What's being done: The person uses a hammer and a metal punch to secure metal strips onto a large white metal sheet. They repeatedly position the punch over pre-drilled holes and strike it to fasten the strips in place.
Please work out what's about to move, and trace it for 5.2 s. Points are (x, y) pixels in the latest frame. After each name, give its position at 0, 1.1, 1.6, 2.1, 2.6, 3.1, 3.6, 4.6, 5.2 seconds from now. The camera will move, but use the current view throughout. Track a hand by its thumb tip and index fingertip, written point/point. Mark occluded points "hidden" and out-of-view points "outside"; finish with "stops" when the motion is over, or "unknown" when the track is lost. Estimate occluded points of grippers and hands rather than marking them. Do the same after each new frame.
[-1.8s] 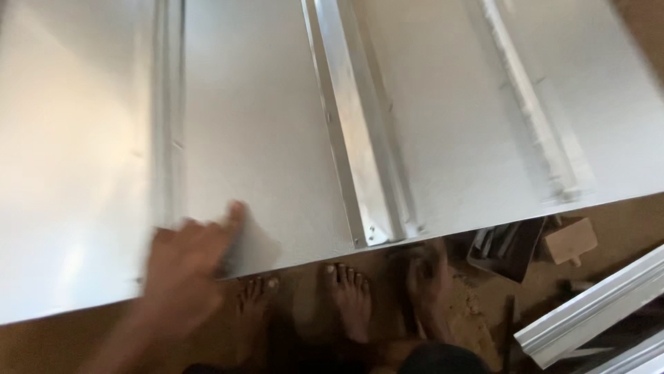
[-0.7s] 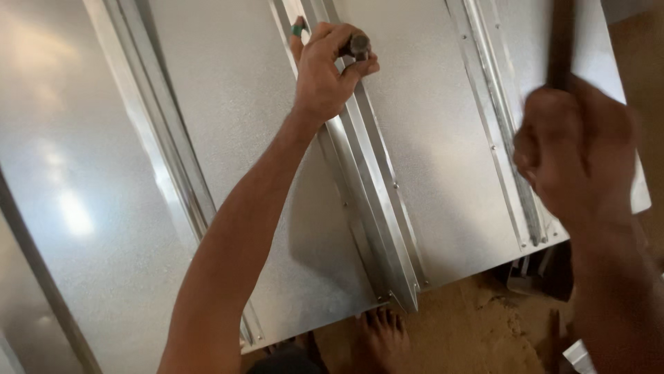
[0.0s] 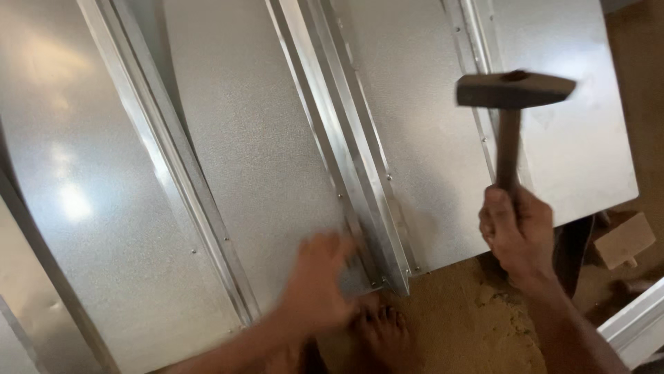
hammer with wooden handle: (509, 130) (470, 77) (450, 29) (506, 78) (442, 339) hidden hidden (335, 117) (539, 95)
metal punch: hidden (345, 14) (343, 41) (286, 23) (286, 46) (225, 168) outside (270, 11) (317, 72)
large metal sheet with strips: (290, 145) (290, 145) (290, 145) (290, 145) (290, 145) (231, 148) (214, 221) (213, 173) (213, 173)
left hand: (363, 279)/(357, 221) (355, 35)/(350, 7) (357, 65)/(348, 40) (298, 27)/(288, 3) (294, 37)/(291, 34) (264, 298)/(269, 270) outside/(163, 338) (270, 24)/(280, 3) (318, 99)/(329, 75)
right hand: (495, 190)/(485, 206) (490, 141)/(481, 151) (452, 104)/(453, 128) (417, 134)/(421, 142) (476, 316)/(473, 309) (341, 237)/(343, 230) (365, 192)/(366, 183) (398, 171)/(410, 186) (436, 174)/(443, 194)

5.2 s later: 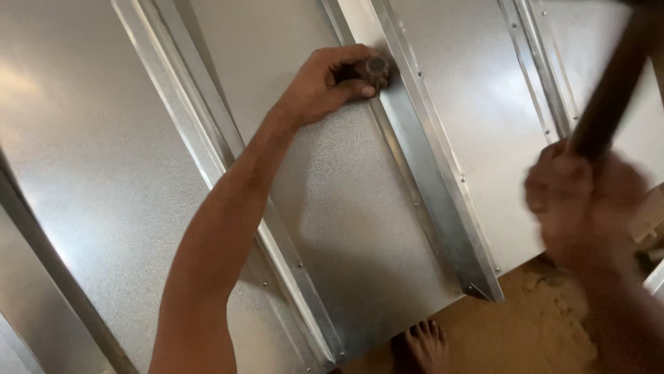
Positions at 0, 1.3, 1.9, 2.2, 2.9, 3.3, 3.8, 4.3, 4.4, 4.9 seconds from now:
hammer with wooden handle: (617, 78) (641, 77) (469, 315) (471, 313) (475, 309) (478, 307) (357, 198) (321, 135) (360, 116) (456, 206)
metal punch: (371, 70) (372, 70) (339, 54) (321, 115) outside (235, 249) (249, 103) (269, 131) (266, 127) (255, 106)
large metal sheet with strips: (301, 171) (301, 171) (301, 171) (301, 171) outside (222, 227) (240, 266) stops
left hand: (372, 95)/(384, 72) (376, 94)/(385, 73) (359, 36)/(359, 35) (320, 350)/(299, 286) outside (299, 358)/(302, 319) (229, 76)/(249, 68) (289, 143)/(286, 118) (287, 143)/(285, 121) (242, 88)/(256, 96)
right hand: (492, 156)/(493, 174) (533, 149)/(518, 156) (484, 319)/(492, 325) (427, 287)/(425, 279) (331, 223)/(342, 201) (491, 345)/(504, 343) (377, 238)/(388, 237) (389, 183)/(396, 192) (405, 177)/(404, 193) (388, 194)/(391, 183)

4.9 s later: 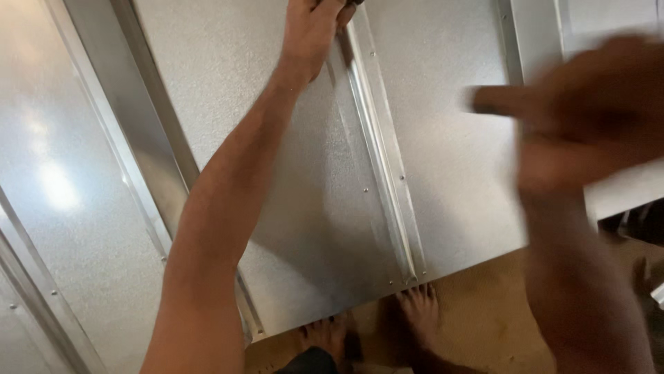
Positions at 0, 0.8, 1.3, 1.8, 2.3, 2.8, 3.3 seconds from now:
hammer with wooden handle: (581, 93) hidden hidden (472, 283) (490, 205) (585, 152) (411, 55)
metal punch: (354, 3) (363, 169) (371, 315) (340, 163) (312, 27) (354, 30) (351, 41)
large metal sheet with strips: (327, 156) (319, 112) (297, 215) (320, 176) (321, 150) stops
left hand: outside (334, 274)/(342, 233) (327, 352)/(359, 277) (342, 293)/(359, 252) (338, 47)/(346, 30) (362, 56)/(364, 37) (358, 51)/(362, 31)
right hand: (492, 94)/(491, 89) (421, 260)/(419, 252) (360, 175)/(362, 159) (391, 284)/(391, 266) (501, 254)/(501, 234) (512, 119)/(492, 128) (449, 108)/(447, 130)

